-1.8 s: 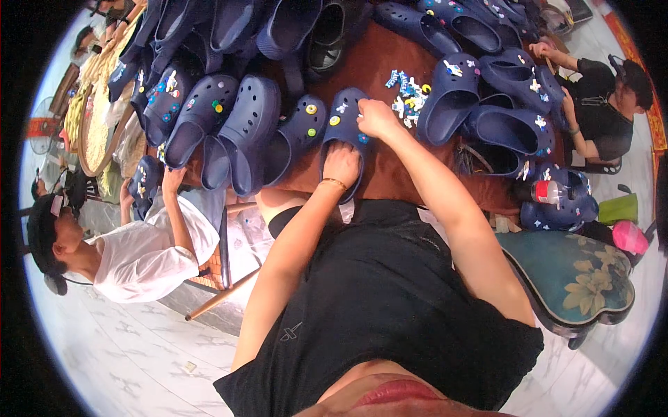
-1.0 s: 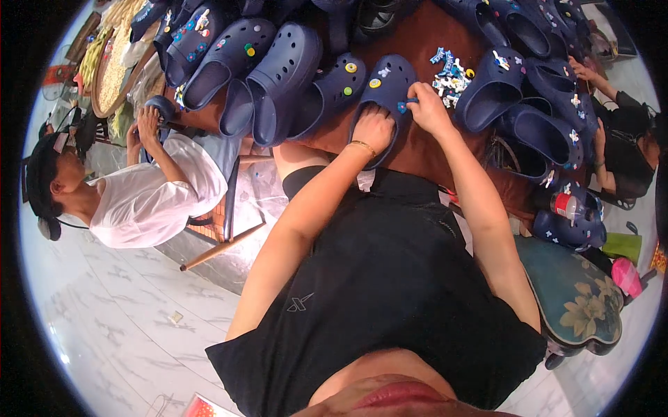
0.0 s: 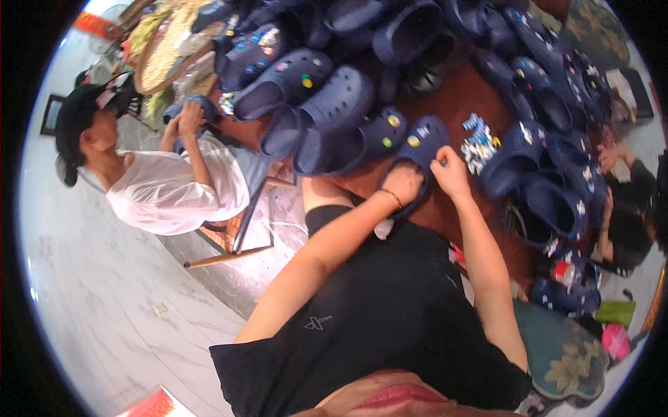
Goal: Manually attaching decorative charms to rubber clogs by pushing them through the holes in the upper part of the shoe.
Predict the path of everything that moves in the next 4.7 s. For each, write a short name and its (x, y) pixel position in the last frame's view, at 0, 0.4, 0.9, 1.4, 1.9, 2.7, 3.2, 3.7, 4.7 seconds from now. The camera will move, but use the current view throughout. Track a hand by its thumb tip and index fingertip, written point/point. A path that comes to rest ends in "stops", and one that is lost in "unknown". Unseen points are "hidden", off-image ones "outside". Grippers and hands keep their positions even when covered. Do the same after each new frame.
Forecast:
navy clog with yellow, white and blue flower charms: (417, 160) (419, 163) (419, 163) (414, 160) (417, 162) (413, 162) (417, 162) (424, 72) outside
left hand: (419, 185)/(418, 183) (424, 186)/(423, 180) (422, 186)/(422, 182) (416, 182)/(414, 178) (417, 183)/(416, 182) (416, 186)/(413, 184) (394, 220)/(405, 199) (370, 154)/(381, 127) (459, 21)/(480, 3)
right hand: (436, 163)/(440, 161) (409, 149)/(413, 140) (410, 146)/(416, 138) (418, 133)/(417, 132) (476, 134)/(479, 128) (435, 161)/(445, 157) (445, 189)/(443, 193) (446, 186)/(444, 189) (442, 187)/(439, 191)

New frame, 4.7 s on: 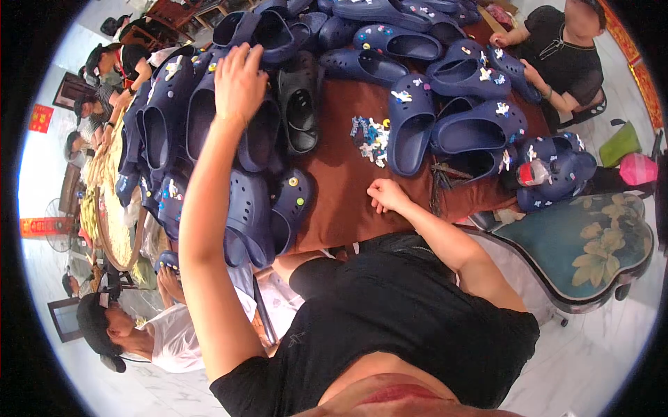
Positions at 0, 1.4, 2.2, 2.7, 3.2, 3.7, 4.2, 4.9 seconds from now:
black clog: (301, 102) (355, 113) (414, 45) (415, 58) stops
navy clog with yellow, green and white charms: (207, 113) (207, 113) (207, 113) (256, 111) (260, 125) (201, 48) (376, 7) (402, 37)
navy clog with red and blue charms: (260, 127) (260, 127) (260, 127) (260, 127) (260, 127) (260, 127) (260, 127) (274, 139)
left hand: (262, 74)/(261, 45) (329, 219)/(327, 210) (325, 224)/(322, 212) (331, 221)/(328, 210) (331, 219)/(328, 209) (332, 222)/(329, 210) stops
right hand: (370, 193)/(372, 197) (345, 118)/(354, 129) (397, 53)/(405, 44) (286, 128)/(299, 138) (289, 126)/(298, 132) (244, 30)/(258, 40) (395, 11)/(404, 19) (305, 129)/(331, 111)

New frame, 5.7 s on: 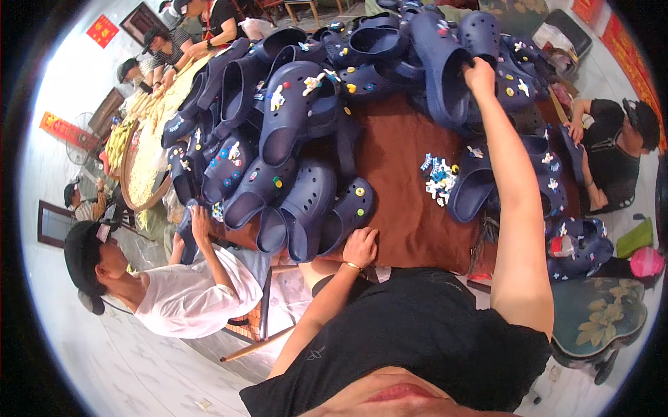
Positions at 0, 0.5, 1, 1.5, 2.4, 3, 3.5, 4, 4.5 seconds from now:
navy clog with red and blue charms: (439, 68) (388, 219) (384, 239) (376, 247) (362, 254) (352, 255) (355, 229) (367, 246) (373, 217)
plain navy clog: (479, 44) (463, 71) stops
left hand: (374, 243)/(376, 231) (374, 238)/(373, 230) (373, 243)/(372, 222) (362, 240)/(367, 220) (402, 252)/(404, 244) (398, 249)/(396, 242) (395, 248)/(392, 243) (397, 256)/(395, 249) (387, 247)/(383, 243)
right hand: (465, 64)/(474, 62) (424, 182)/(426, 167) (402, 218)/(415, 196) (408, 199)/(406, 186) (410, 206)/(408, 193) (413, 207)/(419, 193) (409, 205)/(415, 192) (412, 213)/(418, 206) (405, 193)/(406, 194)

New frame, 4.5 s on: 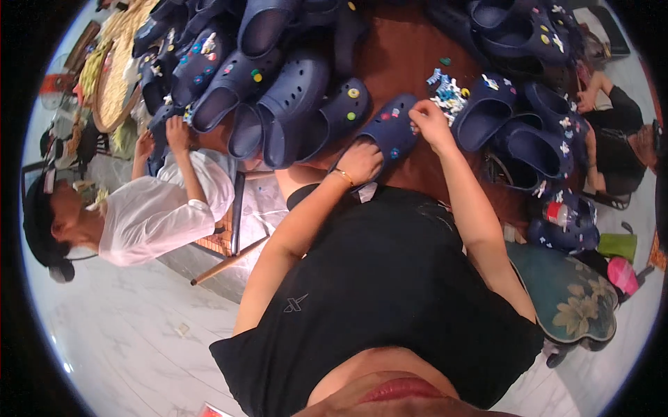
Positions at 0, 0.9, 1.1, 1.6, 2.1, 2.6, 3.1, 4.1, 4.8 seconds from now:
navy clog with red and blue charms: (384, 136) (387, 146) (383, 146) (385, 151) (386, 145) (386, 146) (387, 150) (382, 145) (389, 148)
right hand: (411, 113)/(412, 114) (404, 126)/(406, 114) (403, 125)/(404, 113) (403, 131)/(403, 125) (400, 118)/(397, 111) (394, 125)/(390, 122) (394, 127)/(394, 120) (384, 132)/(388, 126) (421, 149)/(419, 130)

